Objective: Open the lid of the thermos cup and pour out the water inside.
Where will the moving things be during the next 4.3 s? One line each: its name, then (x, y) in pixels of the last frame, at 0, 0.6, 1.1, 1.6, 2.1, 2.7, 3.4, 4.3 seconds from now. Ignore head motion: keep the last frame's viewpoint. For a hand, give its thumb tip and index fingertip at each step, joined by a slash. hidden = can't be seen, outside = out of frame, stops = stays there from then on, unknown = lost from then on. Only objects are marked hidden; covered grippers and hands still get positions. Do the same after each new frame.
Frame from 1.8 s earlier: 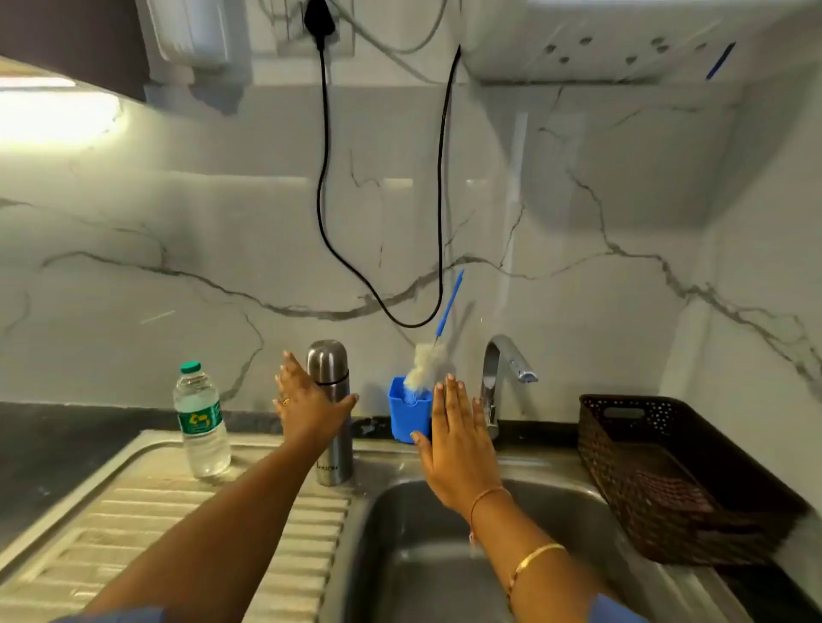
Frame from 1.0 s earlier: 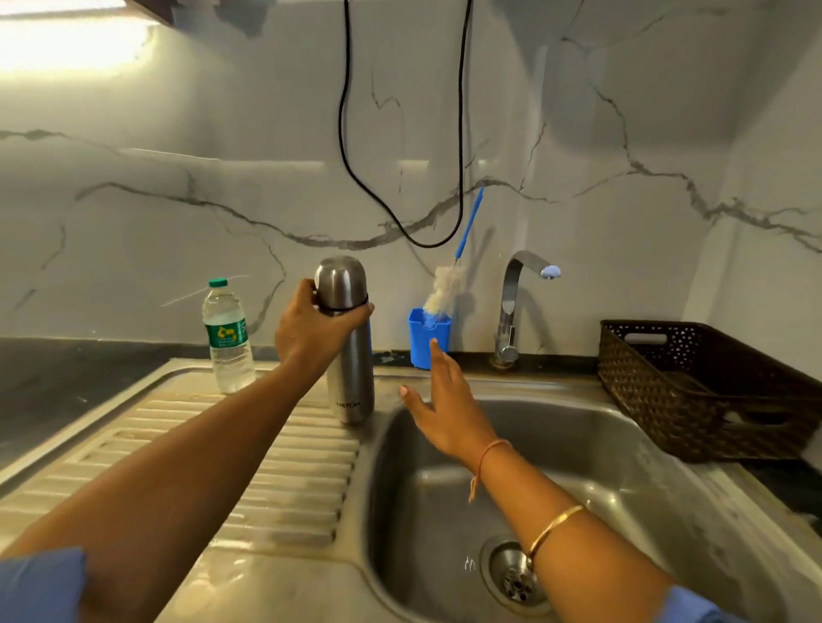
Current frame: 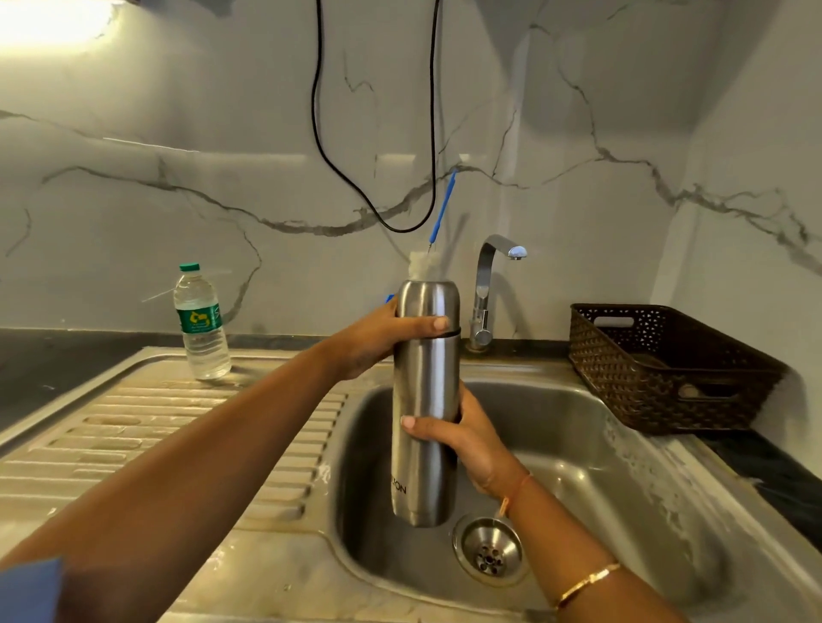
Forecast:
stainless steel thermos body: (425, 430) (435, 428) (453, 430) (452, 431) (452, 432) (445, 437) (450, 431) (459, 437)
steel thermos cup lid: (428, 308) (430, 313) (450, 325) (451, 325) (447, 328) (439, 331) (411, 294) (255, 390)
left hand: (453, 340)/(450, 309) (459, 328)/(448, 313) (454, 329)/(442, 309) (462, 337)/(432, 286) (464, 335)/(429, 290) (463, 324)/(420, 291) (421, 294)/(406, 286) (272, 404)/(246, 367)
right hand: (402, 427)/(414, 370) (403, 420)/(429, 378) (418, 415)/(459, 384) (417, 415)/(456, 391) (415, 418)/(454, 396) (408, 423)/(446, 401) (413, 423)/(454, 404) (420, 423)/(460, 406)

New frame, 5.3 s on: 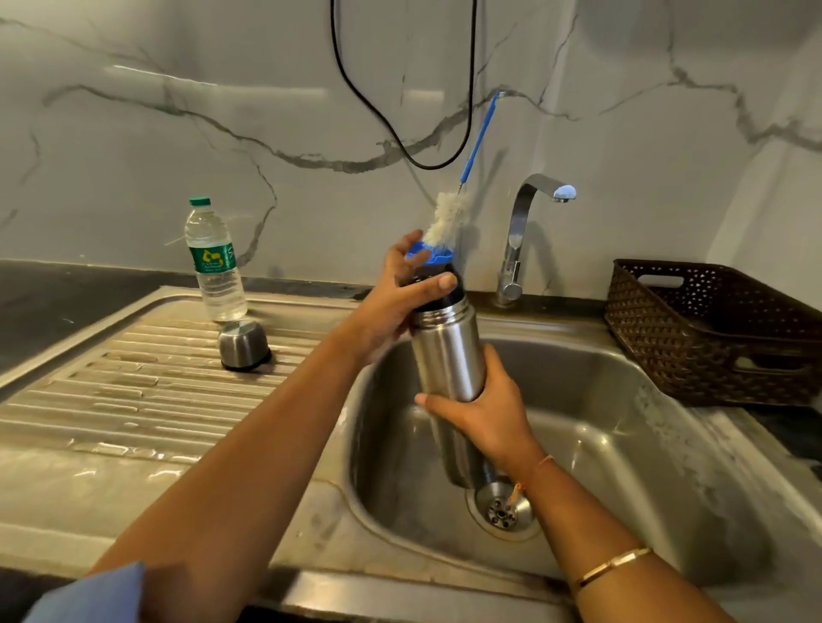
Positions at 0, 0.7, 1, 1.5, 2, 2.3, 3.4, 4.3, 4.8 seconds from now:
stainless steel thermos body: (455, 393) (463, 389) (465, 391) (473, 391) (466, 392) (468, 392) (487, 383) (487, 384) (494, 385)
black thermos stopper: (437, 286) (437, 283) (457, 277) (465, 280) (446, 281) (451, 281) (384, 324) (308, 338) (302, 341)
left hand: (462, 288)/(439, 240) (470, 265)/(445, 266) (471, 294)/(463, 252) (475, 298)/(467, 251) (479, 294)/(456, 263) (462, 299)/(454, 260) (415, 331)/(377, 307) (332, 342)/(310, 305) (388, 384)/(386, 359)
right hand: (416, 399)/(452, 356) (423, 388)/(465, 359) (424, 387)/(464, 354) (433, 382)/(475, 358) (427, 388)/(469, 357) (428, 386)/(471, 359) (451, 375)/(493, 357) (448, 378)/(490, 360) (456, 381)/(498, 357)

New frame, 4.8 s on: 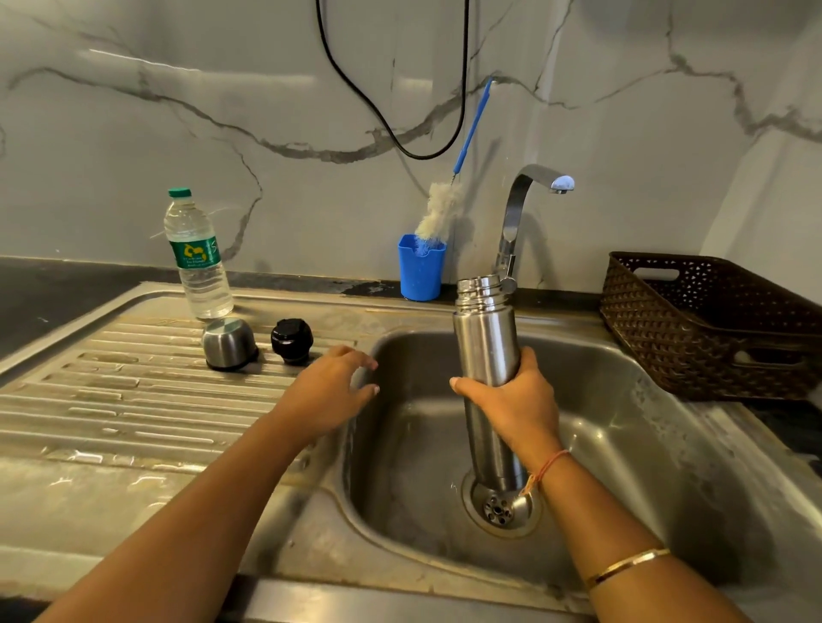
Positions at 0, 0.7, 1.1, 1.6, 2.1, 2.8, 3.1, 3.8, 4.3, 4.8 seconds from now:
stainless steel thermos body: (491, 383) (495, 403) (493, 417) (491, 419) (495, 421) (495, 425) (494, 425) (496, 425) (502, 428) (507, 429)
left hand: (381, 383)/(378, 357) (368, 403)/(357, 362) stops
right hand: (452, 379)/(494, 354) (467, 427)/(497, 372) (465, 438)/(484, 383) (468, 440)/(482, 382) (470, 439)/(480, 380) (469, 443)/(477, 385) (468, 445)/(475, 381) (470, 446)/(475, 379) (472, 443)/(481, 380) (475, 444)/(489, 391)

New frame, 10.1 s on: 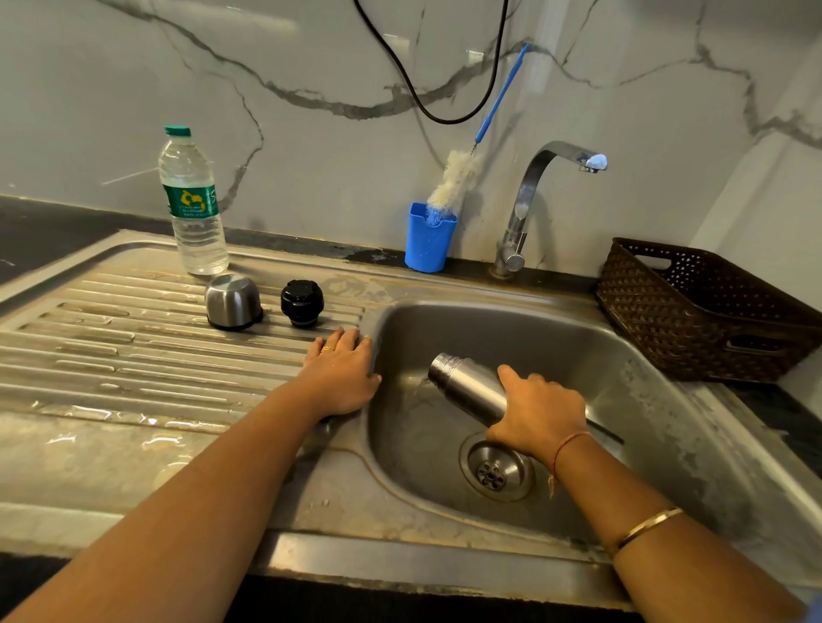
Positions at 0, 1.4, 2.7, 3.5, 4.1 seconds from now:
stainless steel thermos body: (518, 407) (505, 303) (527, 337) (508, 383) (519, 403)
right hand: (486, 425)/(502, 383) (480, 324)/(464, 290) (483, 355)/(502, 308) (476, 400)/(494, 357) (483, 420)/(495, 378)

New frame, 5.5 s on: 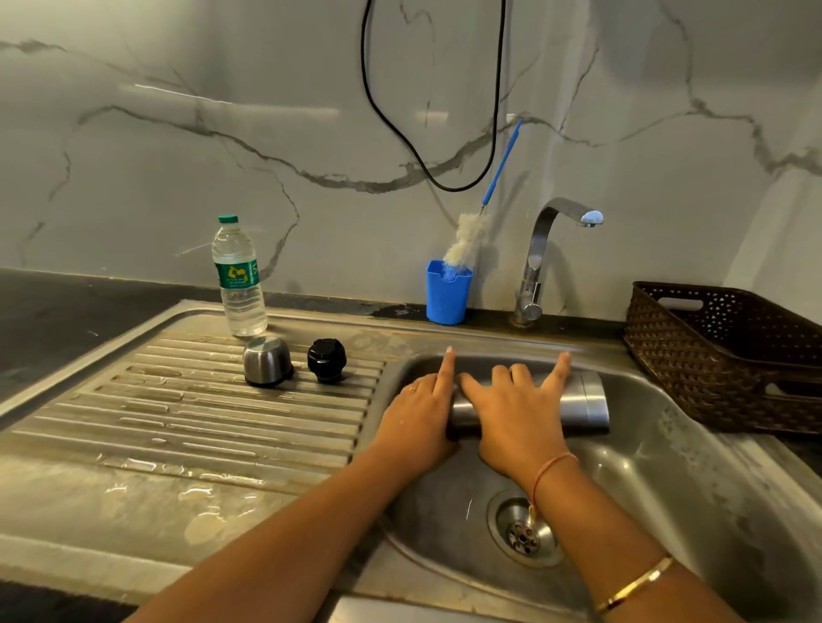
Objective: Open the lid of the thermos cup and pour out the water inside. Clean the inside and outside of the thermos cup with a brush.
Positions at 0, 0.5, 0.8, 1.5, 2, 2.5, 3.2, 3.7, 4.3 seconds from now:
stainless steel thermos body: (520, 405) (459, 357) (375, 312) (153, 299) (170, 298) (165, 300) stops
left hand: (462, 436)/(453, 341) (478, 408)/(436, 380) (403, 371)/(360, 333) (198, 354)/(141, 322) (202, 355)/(164, 320) (201, 356)/(147, 311) (202, 356)/(135, 308) (288, 337)/(273, 305) (422, 393)/(431, 383)
right hand: (479, 414)/(456, 358) (501, 396)/(497, 313) (500, 403)/(509, 325) (476, 401)/(489, 333) (465, 409)/(475, 341) (464, 409)/(474, 343) (466, 411)/(475, 344) (461, 421)/(456, 386) (505, 326)/(495, 305)

